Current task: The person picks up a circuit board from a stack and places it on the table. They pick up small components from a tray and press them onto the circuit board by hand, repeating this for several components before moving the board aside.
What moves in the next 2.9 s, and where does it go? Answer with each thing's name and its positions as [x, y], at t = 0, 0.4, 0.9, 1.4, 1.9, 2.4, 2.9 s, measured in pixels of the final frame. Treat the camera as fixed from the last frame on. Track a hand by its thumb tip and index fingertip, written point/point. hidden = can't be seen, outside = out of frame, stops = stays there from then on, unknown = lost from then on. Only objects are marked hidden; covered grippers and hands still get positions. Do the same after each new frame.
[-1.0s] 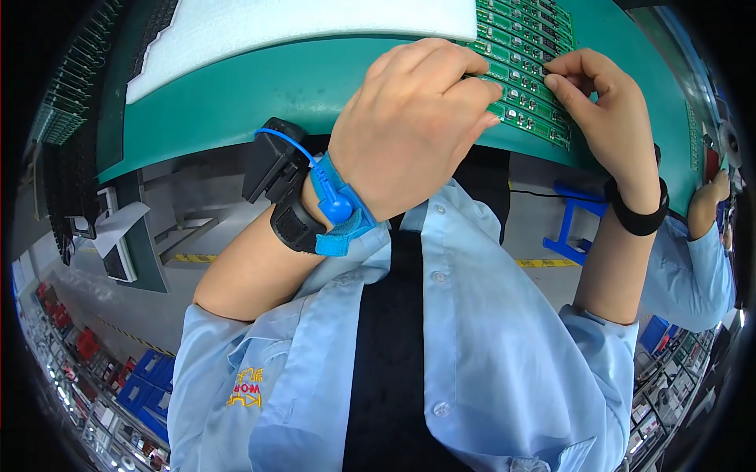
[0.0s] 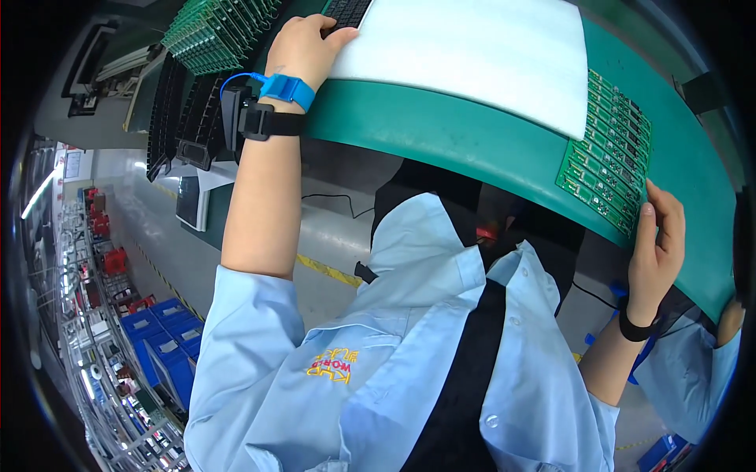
small black electronic component: hidden hidden hidden [600, 249] [625, 183] stops
left hand: [343, 29]/[328, 25] [343, 21]/[335, 19] [594, 243]/[589, 239] [590, 237]/[582, 245] [568, 192]/[575, 172] [567, 197]/[575, 182] [572, 201]/[579, 183]
right hand: [650, 205]/[650, 184] [648, 207]/[646, 190] [576, 236]/[586, 205] [579, 251]/[600, 222] [630, 192]/[632, 179] [625, 193]/[628, 183] [629, 193]/[632, 187]

